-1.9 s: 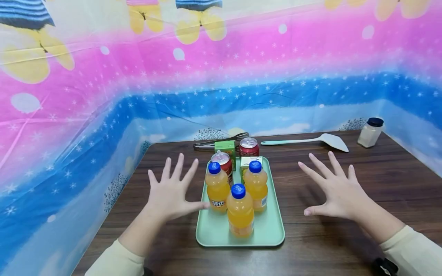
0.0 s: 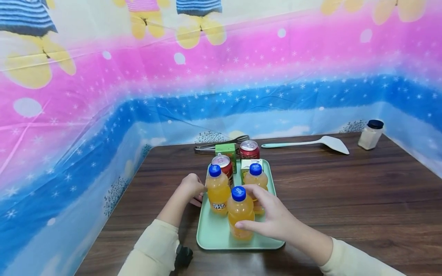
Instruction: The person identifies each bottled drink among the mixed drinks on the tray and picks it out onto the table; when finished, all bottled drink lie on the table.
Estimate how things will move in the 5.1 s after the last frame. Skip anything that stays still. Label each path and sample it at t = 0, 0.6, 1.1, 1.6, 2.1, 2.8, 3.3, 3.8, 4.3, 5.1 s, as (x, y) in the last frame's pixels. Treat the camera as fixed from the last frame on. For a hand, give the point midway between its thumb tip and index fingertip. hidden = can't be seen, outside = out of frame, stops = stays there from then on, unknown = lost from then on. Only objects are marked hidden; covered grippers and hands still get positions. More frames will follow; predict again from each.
orange soda bottle with blue cap: (241, 215) (241, 215) (242, 215) (252, 214) (273, 212) (292, 200) (295, 188) (294, 177) (288, 170) (286, 160)
right hand: (233, 201) (231, 202) (233, 202) (243, 202) (263, 199) (284, 188) (287, 176) (284, 165) (280, 159) (278, 149)

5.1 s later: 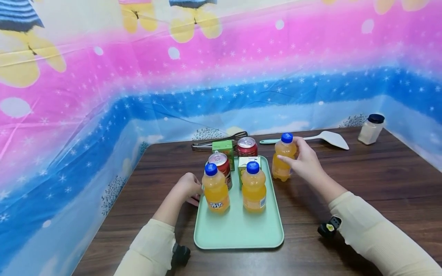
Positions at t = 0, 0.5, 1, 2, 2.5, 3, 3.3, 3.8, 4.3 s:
right hand: (276, 147) (276, 145) (276, 142) (285, 146) (300, 152) (303, 149) (291, 149) (261, 165) (245, 176)

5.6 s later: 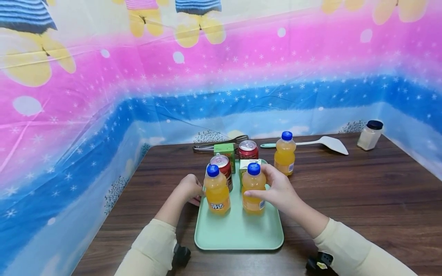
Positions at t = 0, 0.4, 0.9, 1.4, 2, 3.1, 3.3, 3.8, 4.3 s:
orange soda bottle with blue cap: (254, 189) (253, 194) (253, 207) (261, 220) (279, 223) (299, 195) (300, 189) (299, 181) (296, 178)
right hand: (243, 178) (244, 181) (243, 194) (250, 207) (268, 209) (289, 181) (289, 175) (289, 168) (286, 164)

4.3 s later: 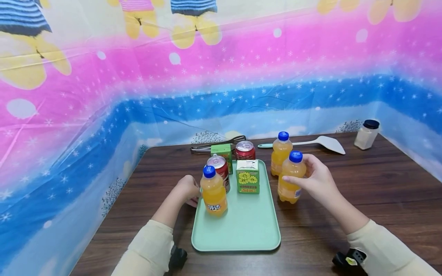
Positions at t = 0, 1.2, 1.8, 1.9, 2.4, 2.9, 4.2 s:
right hand: (282, 165) (281, 164) (287, 165) (289, 166) (301, 173) (296, 181) (269, 198)

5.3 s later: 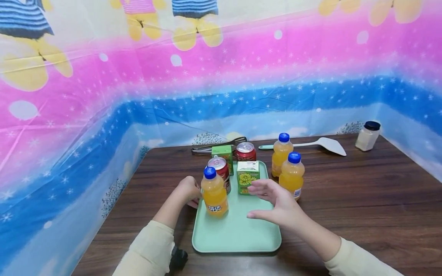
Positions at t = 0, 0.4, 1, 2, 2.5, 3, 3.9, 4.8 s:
orange soda bottle with blue cap: (214, 192) (214, 192) (214, 192) (215, 193) (215, 193) (215, 193) (218, 196) (226, 214)
right hand: (245, 194) (239, 189) (228, 181) (211, 180) (206, 181) (205, 182) (208, 182) (216, 199)

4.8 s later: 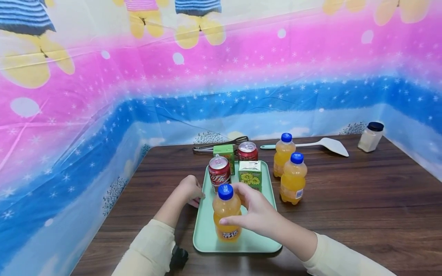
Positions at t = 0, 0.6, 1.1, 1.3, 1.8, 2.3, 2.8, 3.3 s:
orange soda bottle with blue cap: (227, 214) (243, 228) (259, 233) (268, 231) (292, 224) (303, 216) stops
right hand: (218, 199) (233, 211) (248, 216) (258, 214) (279, 206) (292, 198) stops

